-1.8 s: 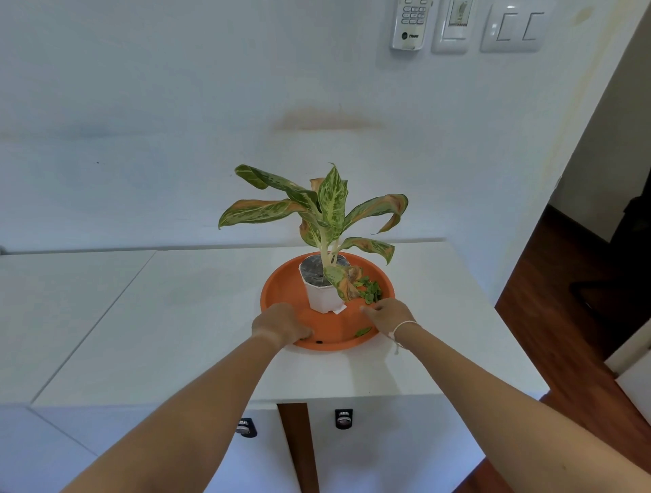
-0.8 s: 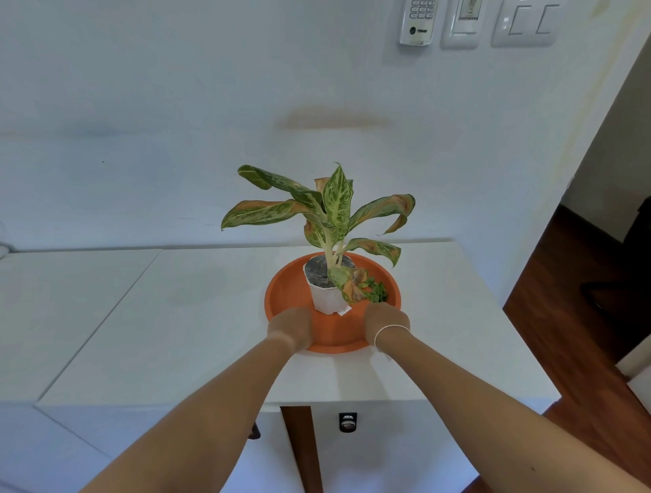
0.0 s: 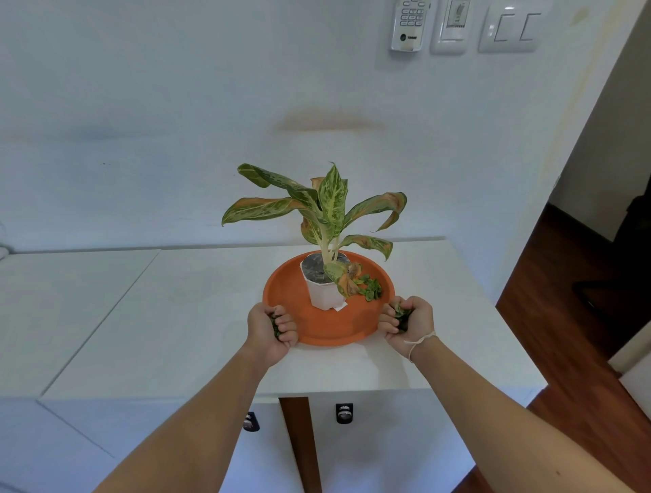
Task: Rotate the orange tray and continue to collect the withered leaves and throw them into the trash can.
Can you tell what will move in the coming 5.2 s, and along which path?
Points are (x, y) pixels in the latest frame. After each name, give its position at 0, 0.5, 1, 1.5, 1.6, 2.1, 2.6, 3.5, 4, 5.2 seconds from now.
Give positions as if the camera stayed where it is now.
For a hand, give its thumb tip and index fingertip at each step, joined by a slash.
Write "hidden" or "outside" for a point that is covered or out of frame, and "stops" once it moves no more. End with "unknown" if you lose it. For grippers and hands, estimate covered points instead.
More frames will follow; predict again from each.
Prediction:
orange round tray: (329, 299) (329, 299) (329, 299) (329, 299) (329, 299) (329, 298) (329, 297) (313, 299) (320, 304) (321, 303)
leafy plant in white pot: (325, 264) (325, 264) (325, 264) (325, 264) (325, 264) (326, 265) (324, 263) (310, 264) (319, 266) (320, 268)
pile of green leaf clippings: (369, 289) (369, 289) (369, 289) (369, 289) (369, 289) (369, 289) (366, 289) (348, 312) (351, 320) (337, 323)
left hand: (278, 314)/(277, 317) (286, 318)/(282, 320) (288, 305)/(287, 314) (287, 312)/(289, 315) (284, 305)/(285, 318) (275, 325)/(286, 317) (288, 343)/(297, 347) (261, 329)/(268, 341) (259, 320)/(267, 333) (284, 309)/(282, 329)
right hand: (397, 312)/(399, 311) (389, 315)/(390, 311) (394, 306)/(388, 314) (400, 291)/(385, 311) (402, 303)/(389, 317) (397, 302)/(392, 317) (383, 311)/(383, 321) (366, 318)/(370, 328) (369, 338)/(376, 340) (347, 316)/(344, 320)

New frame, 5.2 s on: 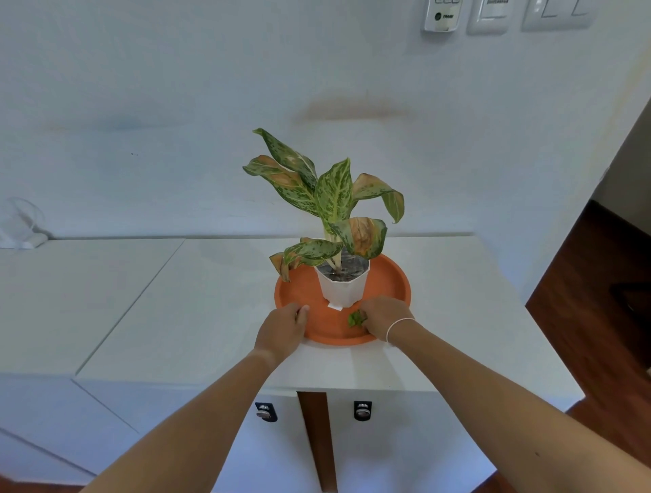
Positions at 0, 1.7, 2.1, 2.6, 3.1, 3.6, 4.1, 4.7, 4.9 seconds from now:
handful of green leaf scraps: hidden hidden hidden (395, 298) (398, 305) (387, 303) (384, 304) (369, 306) (365, 307)
pile of green leaf clippings: (357, 319) (364, 321) (370, 315) (395, 298) (398, 305) (387, 303) (384, 304) (369, 306) (365, 307)
left hand: (304, 303)/(301, 323) (349, 319)/(349, 325) (336, 300)/(339, 320) (328, 297)/(326, 315) (331, 300)/(337, 308) (348, 314)/(347, 311) (340, 305)/(337, 309) (326, 296)/(324, 311) (329, 297)/(324, 313)
right hand: (367, 313)/(365, 316) (366, 306)/(374, 316) (375, 308)/(385, 320) (386, 279)/(399, 299) (386, 289)/(388, 302) (383, 291)/(392, 302) (378, 298)/(375, 302) (364, 300)/(377, 310) (364, 308)/(374, 313)

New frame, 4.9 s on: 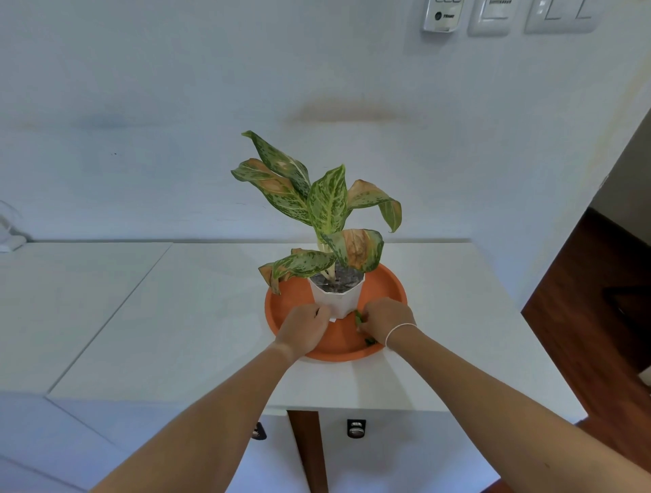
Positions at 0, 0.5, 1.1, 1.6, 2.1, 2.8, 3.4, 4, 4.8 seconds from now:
small handful of green leaf scraps: (317, 311) (314, 313) (328, 314) hidden hidden (359, 314) (419, 336) (614, 424) (409, 342)
handful of green leaf scraps: (359, 318) (373, 299) (407, 312) (427, 322) (438, 332) (438, 334) (497, 394) outside (497, 354)
pile of green leaf clippings: (359, 318) (373, 299) (404, 308) (424, 318) (435, 328) (435, 330) (494, 388) outside (493, 348)
left hand: (321, 308)/(316, 327) (318, 312)/(316, 327) (335, 313)/(328, 326) (362, 323)/(371, 323) (374, 332)/(381, 326) (364, 311)/(368, 316) (416, 338)/(414, 342) (604, 425)/(612, 434) (419, 305)/(407, 324)
right hand: (358, 319)/(368, 324) (368, 302)/(376, 310) (404, 306)/(406, 308) (423, 318)/(430, 320) (436, 329)/(443, 331) (437, 329)/(444, 333) (495, 388)/(504, 397) outside (490, 342)/(506, 353)

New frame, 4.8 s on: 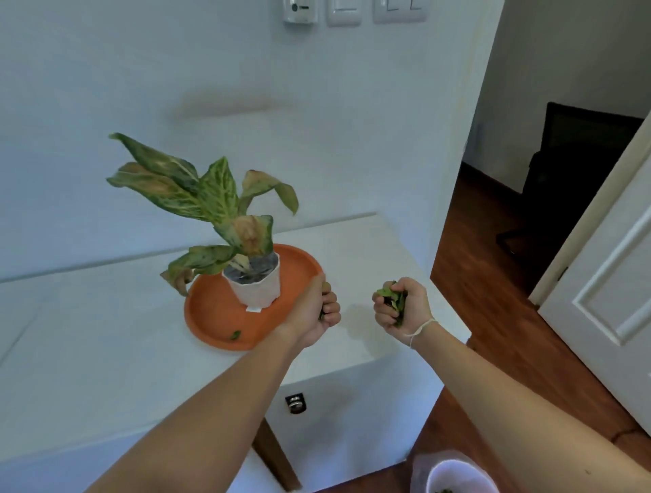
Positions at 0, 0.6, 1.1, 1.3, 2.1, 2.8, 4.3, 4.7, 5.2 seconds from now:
small handful of green leaf scraps: (322, 311) (208, 332) hidden hidden hidden (501, 350) (474, 492) stops
handful of green leaf scraps: (394, 302) (306, 312) (304, 326) (308, 330) (347, 337) (561, 390) outside stops
pile of green leaf clippings: (391, 298) (304, 308) (304, 324) (308, 327) (347, 334) (562, 387) outside stops
left hand: (327, 276)/(317, 295) (212, 314)/(227, 306) (235, 312)/(214, 336) (233, 324)/(226, 328) (269, 301)/(260, 307) (500, 341)/(504, 345) (465, 479)/(456, 491) (474, 483)/(462, 490) (469, 484)/outside
right hand: (389, 294)/(399, 299) (287, 292)/(296, 307) (291, 291)/(292, 321) (304, 295)/(295, 326) (333, 320)/(337, 331) (552, 361)/(568, 380) outside outside outside

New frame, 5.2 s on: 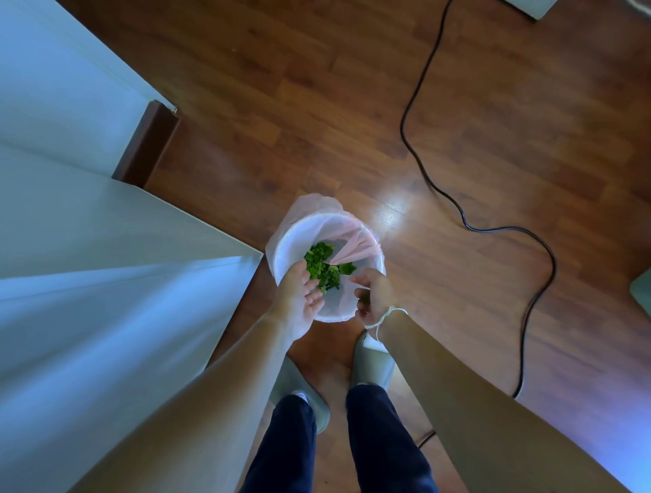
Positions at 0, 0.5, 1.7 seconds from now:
left hand: (309, 260)/(311, 272) (305, 257)/(312, 269) (299, 257)/(300, 239)
right hand: (356, 275)/(348, 282) (353, 265)/(353, 270) (351, 263)/(345, 267)

